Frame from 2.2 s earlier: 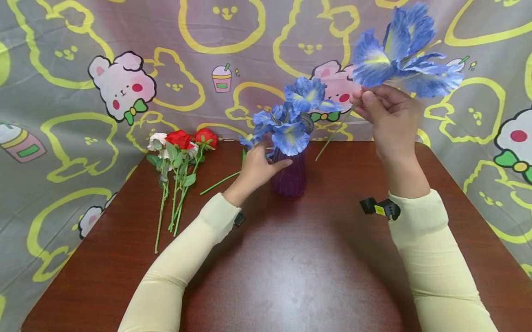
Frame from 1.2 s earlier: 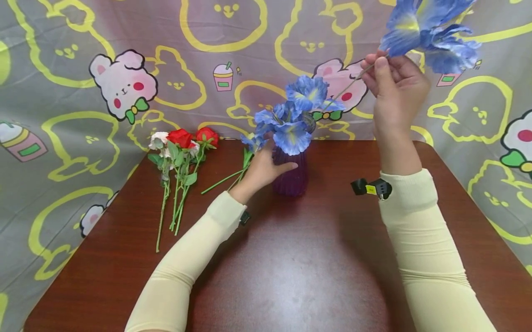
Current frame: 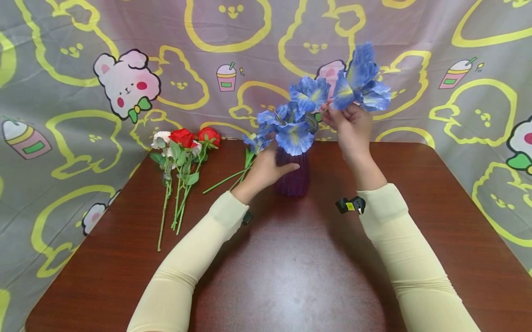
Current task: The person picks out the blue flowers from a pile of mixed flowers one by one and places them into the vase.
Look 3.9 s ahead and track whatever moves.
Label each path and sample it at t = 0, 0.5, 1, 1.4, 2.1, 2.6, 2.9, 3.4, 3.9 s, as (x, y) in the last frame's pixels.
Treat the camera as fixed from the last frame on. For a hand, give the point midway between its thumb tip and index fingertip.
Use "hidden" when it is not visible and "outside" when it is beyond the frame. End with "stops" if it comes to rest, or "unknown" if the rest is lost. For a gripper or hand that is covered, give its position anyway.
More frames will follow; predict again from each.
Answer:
blue iris flower: (360, 85) (349, 93) (340, 95) (336, 97) (335, 101) (334, 106) stops
right hand: (327, 104) (321, 111) (317, 118) (315, 114) (317, 121) (320, 124) (319, 129) (307, 141) (299, 144)

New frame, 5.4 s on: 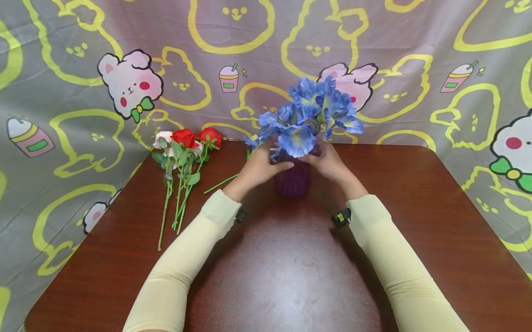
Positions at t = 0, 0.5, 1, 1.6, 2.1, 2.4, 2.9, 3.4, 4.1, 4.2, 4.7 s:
blue iris flower: (257, 142) (257, 142) (257, 142) (257, 142) (257, 142) (267, 147) (267, 147) (262, 140) (250, 125) (248, 122) (238, 106)
left hand: (285, 148) (256, 159) (238, 179) (237, 184) (234, 187) (230, 187) (227, 187) (231, 185) (232, 179) (233, 177) (238, 169)

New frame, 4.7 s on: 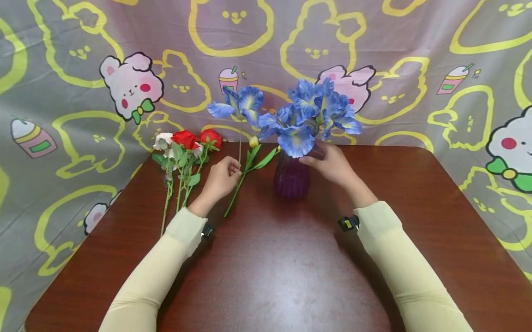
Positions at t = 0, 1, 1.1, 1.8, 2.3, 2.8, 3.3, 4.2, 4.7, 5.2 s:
blue iris flower: (238, 106) (250, 87) (255, 88) (307, 107) (322, 112) (329, 113) (351, 112) (438, 81) (459, 66) (412, 82)
left hand: (238, 170) (257, 160) (261, 162) (291, 176) (299, 180) (303, 182) (297, 178) (290, 157) stops
right hand: (301, 148) (296, 163) (296, 161) (305, 143) (314, 141) (317, 142) (326, 135) (375, 99) (384, 84) (358, 94)

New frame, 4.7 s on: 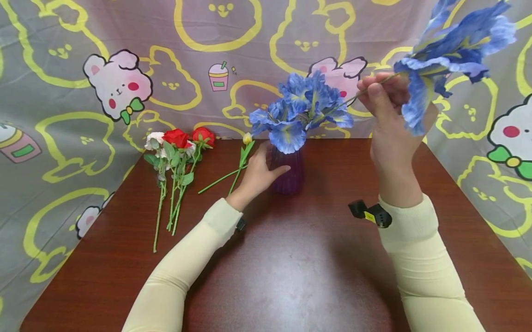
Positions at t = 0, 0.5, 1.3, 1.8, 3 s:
blue iris flower: (449, 57) (402, 74) (336, 96) (322, 111) (307, 122)
right hand: (373, 78) (348, 88) (325, 116) (322, 134) (319, 137)

